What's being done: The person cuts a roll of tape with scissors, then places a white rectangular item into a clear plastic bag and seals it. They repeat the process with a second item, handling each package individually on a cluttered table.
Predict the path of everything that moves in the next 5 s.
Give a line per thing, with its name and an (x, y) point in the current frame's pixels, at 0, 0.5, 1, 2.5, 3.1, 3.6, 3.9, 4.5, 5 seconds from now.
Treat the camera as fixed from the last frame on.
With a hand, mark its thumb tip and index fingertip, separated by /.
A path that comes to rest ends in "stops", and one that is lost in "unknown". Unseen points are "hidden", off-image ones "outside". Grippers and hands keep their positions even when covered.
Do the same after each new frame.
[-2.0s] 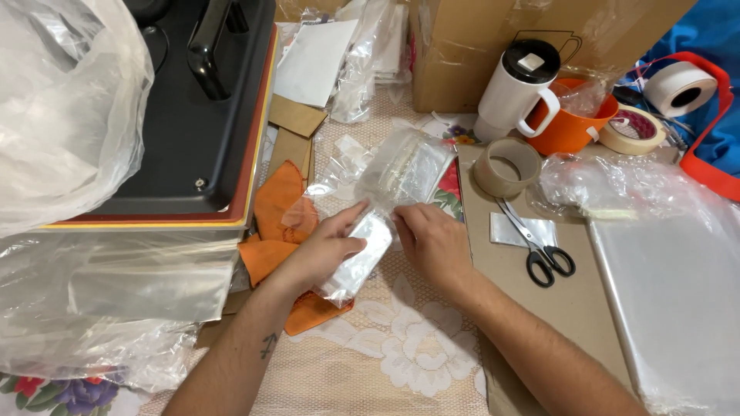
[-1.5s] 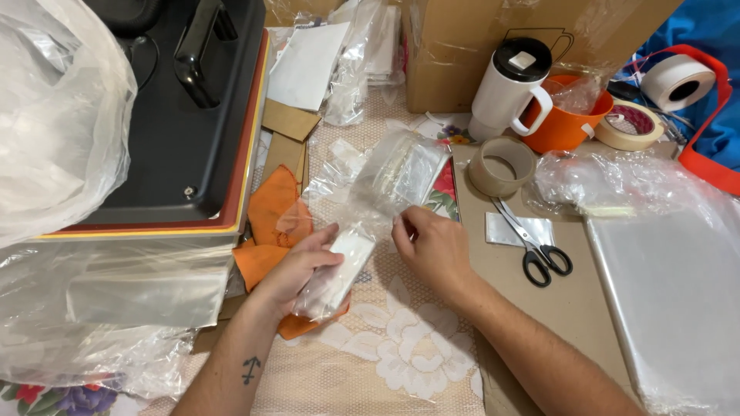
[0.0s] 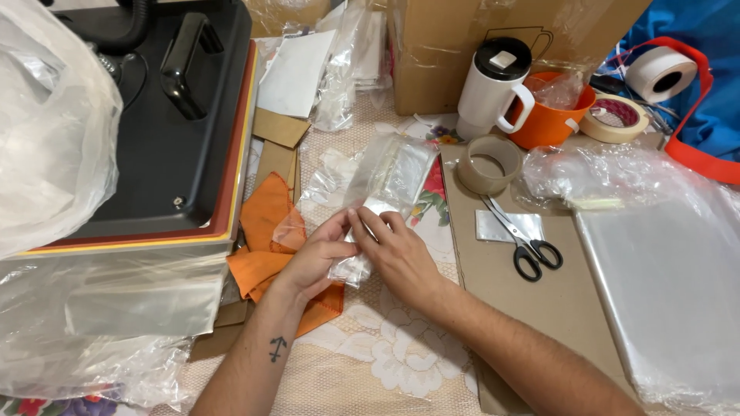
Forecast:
labelled clear pack of plastic bags: (391, 177) (393, 177) (395, 174) (396, 172) (401, 171) (403, 172) (404, 168) (402, 164) (399, 161)
small folded stack of plastic bags: (362, 237) (372, 208) (371, 221) (368, 232) (385, 197) (394, 186) (399, 181) (403, 160) (401, 161)
left hand: (357, 246)/(361, 204) (361, 222)/(352, 189) (374, 220)/(366, 195) (364, 225)/(363, 182) (383, 203)/(371, 181) (376, 223)/(370, 187) (385, 237)/(395, 221) (398, 213)/(408, 175) (401, 218)/(405, 182)
right hand: (377, 239)/(356, 215) (382, 244)/(351, 224) (392, 232)/(387, 188) (375, 216)/(371, 216) (388, 214)/(384, 212) (389, 212)/(387, 209) (395, 207)/(392, 202) (386, 216)/(381, 213) (389, 209)/(387, 203)

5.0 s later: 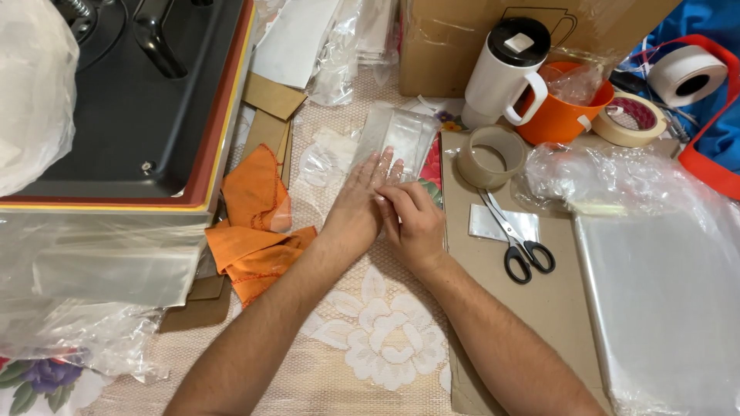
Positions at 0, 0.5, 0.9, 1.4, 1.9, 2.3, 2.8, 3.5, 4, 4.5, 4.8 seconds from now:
labelled clear pack of plastic bags: (395, 143) (381, 136) (405, 83) (424, 102) (393, 110) (381, 89) (370, 103) stops
black-handled scissors: (516, 243) (516, 243) (516, 243) (516, 243) (516, 243) (516, 243) (522, 237) (512, 294) (523, 315) stops
crinkled plastic bag with white bundle: (592, 188) (592, 188) (592, 188) (592, 188) (592, 188) (592, 188) (592, 188) (592, 188) (582, 183) (529, 207) (460, 268)
crumpled empty clear plastic wrapper: hidden hidden hidden hidden hidden hidden hidden hidden (659, 175) (644, 186) (556, 272)
left hand: (393, 204)/(400, 167) (370, 146)/(367, 145) (395, 23)/(395, 18) (393, 72)/(354, 32) (402, 149)/(376, 103) (399, 104)/(368, 83) (397, 158)/(376, 106) (438, 238)/(454, 198) (527, 249)/(542, 224) (480, 240)/(459, 161) (413, 234)/(408, 220)
right hand: (379, 195)/(377, 188) (408, 85)/(407, 85) (418, 99)/(464, 58) (446, 79)/(431, 71) (430, 72)/(420, 77) (501, 77)/(500, 68) (510, 262)/(527, 226) (505, 324)/(512, 275) (649, 171)/(666, 165) (678, 144)/(638, 158) (541, 292)/(501, 225)

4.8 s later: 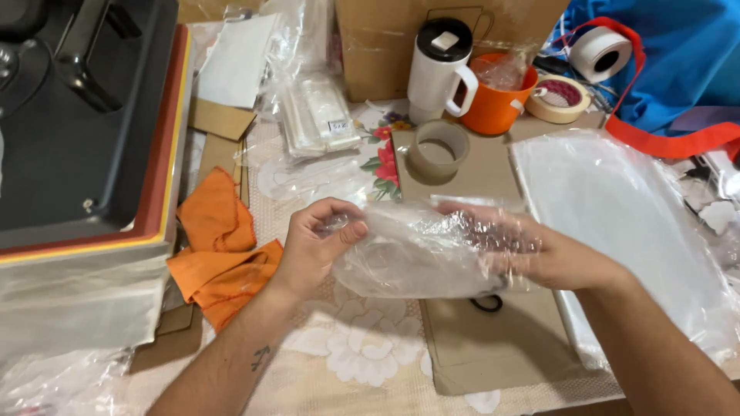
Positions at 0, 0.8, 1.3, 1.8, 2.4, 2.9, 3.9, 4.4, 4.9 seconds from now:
crinkled plastic bag with white bundle: (414, 252) (375, 248) (384, 248) (372, 251) (374, 272) (393, 246) (669, 186) (632, 168) (371, 242)
crumpled empty clear plastic wrapper: (495, 240) (464, 251) (458, 241) (453, 247) (450, 267) (472, 248) (514, 159) (529, 152) (529, 152)
left hand: (367, 228)/(361, 216) (351, 265)/(349, 230) (339, 250)/(334, 232) (348, 300)/(322, 238) (367, 283)/(362, 232) (335, 249)/(335, 225) (492, 161)/(494, 132) (533, 166)/(517, 117) (332, 257)/(335, 242)
right hand: (483, 260)/(444, 206) (409, 244)/(394, 213) (402, 228)/(403, 218) (405, 229)/(388, 222) (386, 282)/(389, 254) (410, 248)/(414, 231) (667, 186)/(663, 174) (644, 189)/(637, 172) (384, 261)/(367, 248)

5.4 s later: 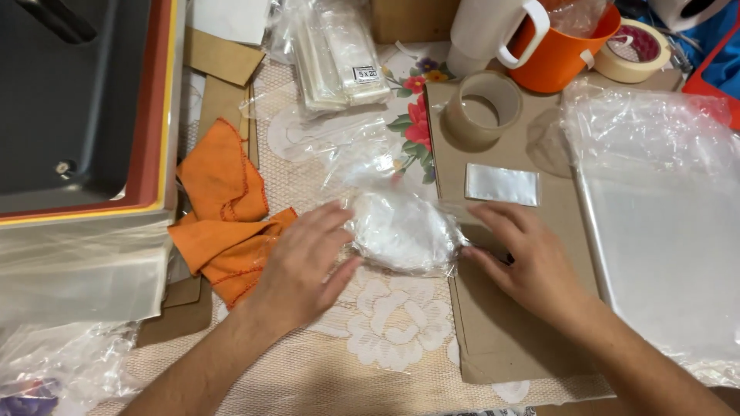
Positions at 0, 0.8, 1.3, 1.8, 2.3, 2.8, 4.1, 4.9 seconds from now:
black-handled scissors: (506, 257) (567, 255) stops
narrow clear plastic sleeve: hidden (390, 182) (377, 180) (399, 202) (420, 203) (409, 222) (430, 251) (427, 259)
left hand: (366, 258)/(358, 237) (381, 241)/(389, 218) (345, 187)/(339, 156) (361, 169)/(361, 180) (397, 194)/(373, 211) (376, 206)/(347, 189) (389, 229)/(395, 237) (394, 228)/(405, 240)
right hand: (471, 248)/(470, 202) (430, 196)/(398, 169) (420, 175)/(423, 177) (437, 199)/(436, 198) (448, 243)/(439, 154) (452, 224)/(450, 207) (467, 253)/(465, 239) (433, 268)/(435, 251)

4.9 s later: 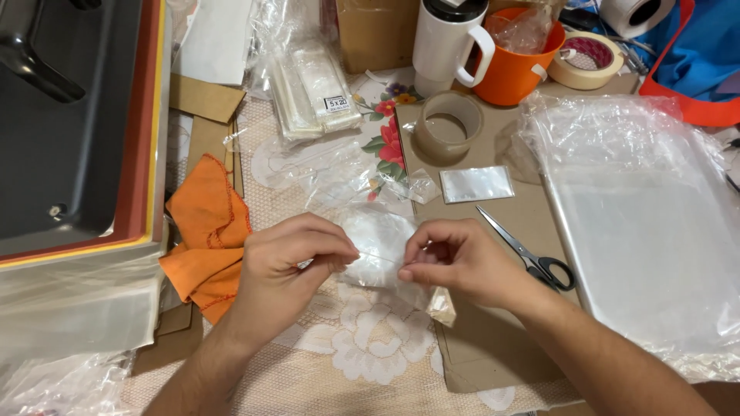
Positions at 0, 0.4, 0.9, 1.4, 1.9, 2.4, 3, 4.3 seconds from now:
narrow clear plastic sleeve: (393, 275) (361, 273) (362, 284) (364, 337) (491, 278) (494, 249) (459, 248) (459, 248)
narrow clear plastic sleeve: hidden hidden hidden hidden hidden hidden (367, 208) (388, 191)
left hand: (351, 248)/(359, 259) (319, 242)/(327, 252) (317, 266)/(321, 266) (336, 324)/(343, 316) (440, 238)/(464, 235) (464, 272)/(472, 253) (354, 248)/(358, 231) (354, 167)/(351, 162)
right hand: (401, 283)/(402, 267) (450, 232)/(456, 213) (408, 263)/(402, 256) (421, 314)/(413, 322) (494, 290)/(491, 282) (479, 306)/(496, 310) (382, 261)/(374, 220) (425, 182)/(421, 177)

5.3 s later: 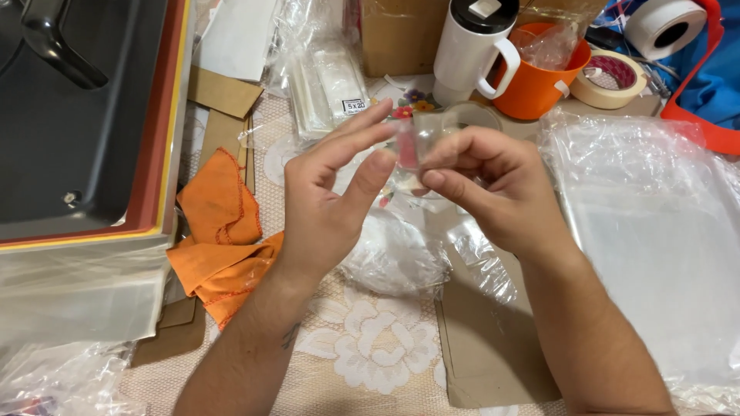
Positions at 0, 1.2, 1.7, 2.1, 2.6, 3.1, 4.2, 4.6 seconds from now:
black-handled scissors: (540, 278) (540, 278) (540, 278) (540, 278) (540, 278) (540, 278) (540, 278) (496, 228)
narrow clear plastic sleeve: (414, 150) (371, 172) (311, 159) (441, 194) (377, 182) (390, 194) (388, 189) (395, 195)
left hand: (391, 154)/(400, 125) (353, 148)/(382, 94) (292, 120)/(314, 127) (454, 223)/(437, 188) (363, 147)/(360, 139) (384, 154)/(384, 159) (387, 157)/(411, 129) (408, 170)/(431, 156)
right hand: (428, 180)/(426, 170) (402, 193)/(388, 192) (397, 193)/(392, 199) (471, 131)/(463, 150) (431, 215)/(419, 196) (416, 240)/(393, 190) (500, 193)/(520, 130) (478, 269)/(501, 214)

